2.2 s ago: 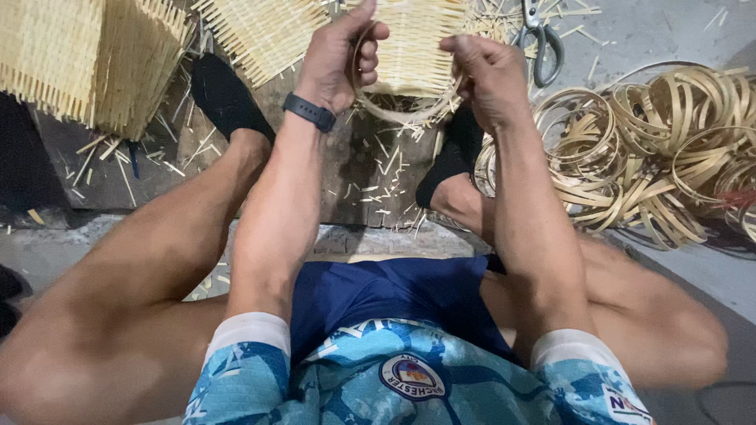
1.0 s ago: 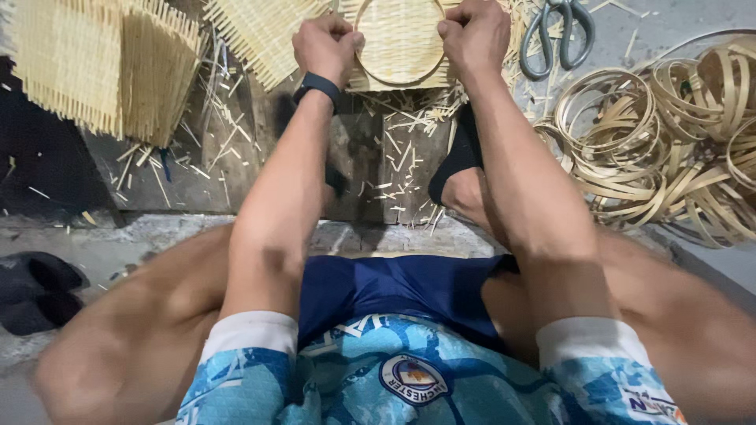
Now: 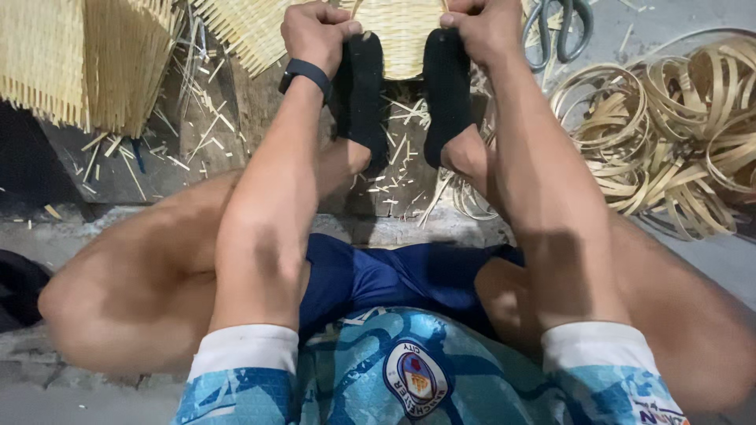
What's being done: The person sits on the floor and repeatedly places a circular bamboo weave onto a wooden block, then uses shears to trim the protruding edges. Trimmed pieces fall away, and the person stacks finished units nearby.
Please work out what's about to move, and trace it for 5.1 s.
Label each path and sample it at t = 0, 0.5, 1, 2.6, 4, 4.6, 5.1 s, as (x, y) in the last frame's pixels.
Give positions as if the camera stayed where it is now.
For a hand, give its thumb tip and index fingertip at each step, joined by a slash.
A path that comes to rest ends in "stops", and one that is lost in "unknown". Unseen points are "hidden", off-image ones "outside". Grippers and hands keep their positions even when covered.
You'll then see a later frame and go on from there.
metal shears: (558, 21) (558, 21) (558, 21) (558, 21) (483, 33) (493, 32) (489, 30)
right hand: (446, 19)/(451, 11) (416, 59)/(412, 82) (406, 76)/(407, 95) unknown

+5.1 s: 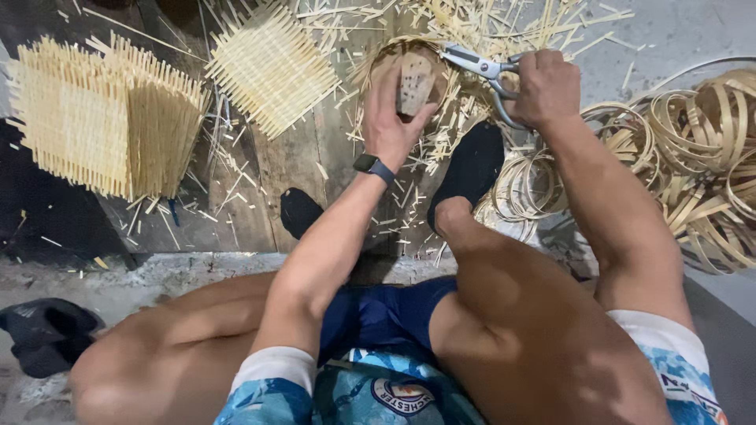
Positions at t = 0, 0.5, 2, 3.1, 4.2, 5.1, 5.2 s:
bamboo ring: (408, 78) (415, 83) (405, 77) (419, 105) (412, 95) stops
metal shears: (490, 70) (482, 69) (485, 61) (587, 60) stops
round wooden mold with block handle: (412, 81) (420, 87) (410, 79) (418, 111) (412, 95) (419, 93) (420, 95)
left hand: (434, 110)/(406, 63) (421, 116)/(419, 65) (406, 110)/(403, 48) (420, 68)/(420, 56) (393, 128)/(398, 123) (394, 75)/(393, 73) (397, 71)/(398, 71)
right hand: (509, 86)/(529, 71) (505, 93)/(531, 76) (519, 75)/(528, 65) (444, 89)/(447, 86) (438, 116)/(445, 119) (408, 114)/(430, 96) (404, 112)/(415, 105)

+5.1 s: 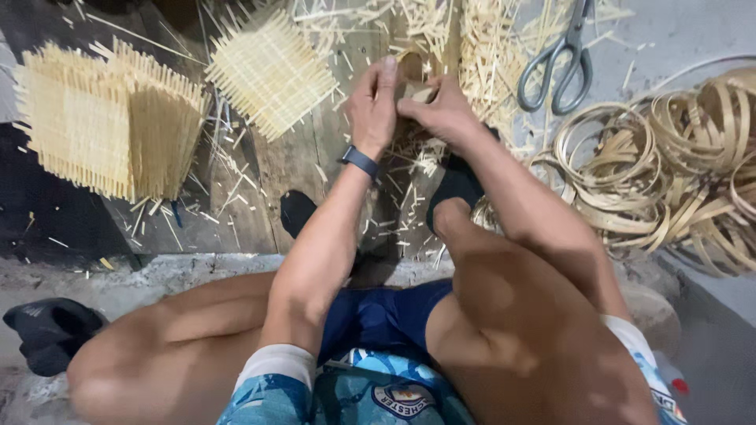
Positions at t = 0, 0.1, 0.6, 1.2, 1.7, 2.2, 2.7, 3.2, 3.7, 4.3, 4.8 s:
woven bamboo mat: (269, 74) (269, 74) (269, 74) (269, 74) (269, 74) (277, 55) (271, 47) (389, 80) (392, 85) (397, 77) (397, 77)
round wooden mold with block handle: (415, 85) (416, 88) (423, 90) (439, 87) (413, 88) (407, 88) (404, 81) hidden hidden hidden hidden
left hand: (387, 67)/(388, 66) (391, 63)/(393, 63) (380, 41)/(383, 66) outside (367, 77)/(355, 54) (311, 112)/(283, 60) (299, 102)/(277, 49) (365, 127)/(396, 107) (360, 97)/(352, 87) (299, 87)/(289, 75) (309, 71)/(299, 59)
right hand: (403, 106)/(427, 88) (400, 105)/(412, 98) (420, 97)/(437, 80) (460, 99)/(458, 85) (436, 78)/(433, 70) (429, 89)/(432, 94) (448, 85)/(440, 93) (450, 70)/(446, 72) (436, 87)/(441, 77) (663, 106)/(686, 92) (648, 135)/(682, 126)

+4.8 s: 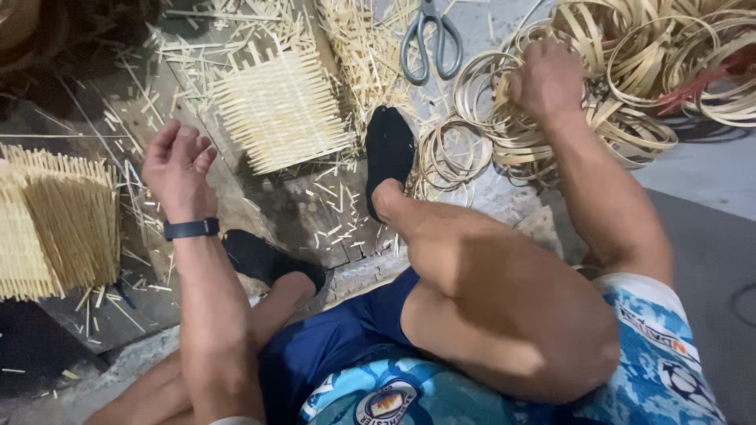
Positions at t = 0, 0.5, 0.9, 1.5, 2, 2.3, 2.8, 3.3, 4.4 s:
bamboo ring: hidden hidden hidden (323, 196) (305, 178) (174, 105) (252, 144) (258, 104) (289, 105)
left hand: (188, 128)/(177, 120) (236, 129)/(226, 120) (319, 100)/(309, 83) (196, 91)/(269, 152) (181, 90)/(283, 111) (91, 119)/(129, 112) (183, 101)/(200, 127) (201, 106)/(202, 95) (254, 114)/(243, 112)
right hand: (516, 78)/(538, 61) (516, 127)/(517, 108) (575, 79)/(572, 68) (277, 140)/(266, 141) (231, 149)/(238, 145) (221, 62)/(222, 80) (247, 68)/(307, 95) (286, 77)/(293, 79) (318, 86)/(321, 78)

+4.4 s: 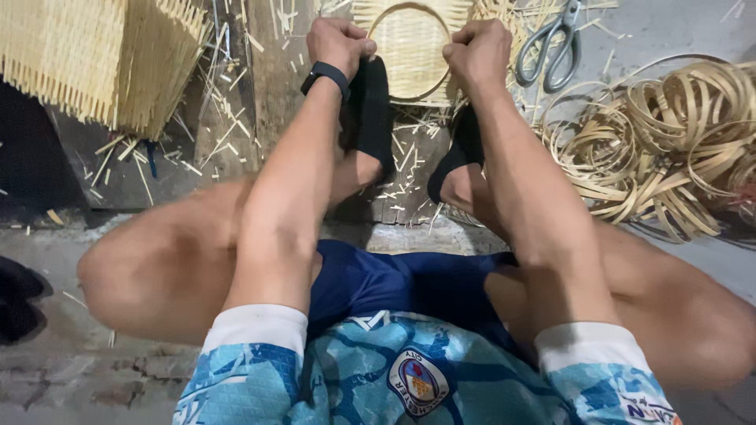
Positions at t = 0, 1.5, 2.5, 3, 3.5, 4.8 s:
bamboo ring: (409, 51) (419, 52) (410, 60) (398, 63) (410, 56) (410, 45)
metal shears: (563, 28) (563, 28) (563, 28) (563, 28) (563, 28) (507, 79)
left hand: (369, 43)/(360, 35) (412, 4)/(406, 5) (408, 3)/(399, 8) (364, 38)/(361, 48) (410, 24)/(400, 0) (407, 83)/(425, 33)
right hand: (448, 46)/(455, 41) (407, 95)/(404, 111) (440, 21)/(447, 36) (382, 10)/(402, 16) unknown

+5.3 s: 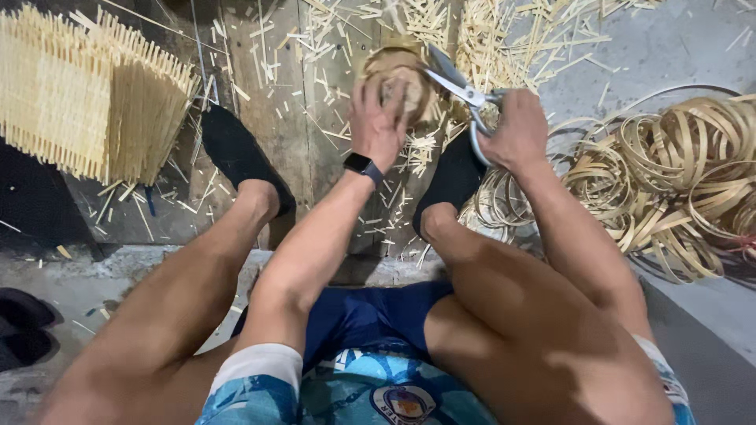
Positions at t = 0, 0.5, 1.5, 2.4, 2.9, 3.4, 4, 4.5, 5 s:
bamboo ring: (395, 86) (404, 91) (405, 90) (391, 92) (401, 87) (404, 90) (408, 102) (416, 118) (411, 102)
metal shears: (474, 97) (465, 84) (479, 85) (474, 85) (467, 82) (474, 83) (520, 74) stops
round wooden mold with block handle: (398, 89) (408, 93) (406, 91) (395, 95) (403, 90) (407, 94) (410, 112) (416, 129) (411, 102)
left hand: (405, 115)/(406, 72) (390, 122)/(420, 86) (409, 117)/(389, 70) (417, 118)/(397, 72) (414, 117)/(402, 78) (411, 120)/(408, 72) (400, 74)/(398, 60) (412, 86)/(412, 75) (390, 130)/(391, 129)
right hand: (473, 120)/(498, 100) (488, 104)/(508, 90) (491, 99)/(512, 89) (489, 103)/(508, 88) (490, 105)/(509, 88) (496, 107)/(510, 90) (516, 108)/(551, 84) (447, 100)/(449, 99) (440, 120)/(445, 122)

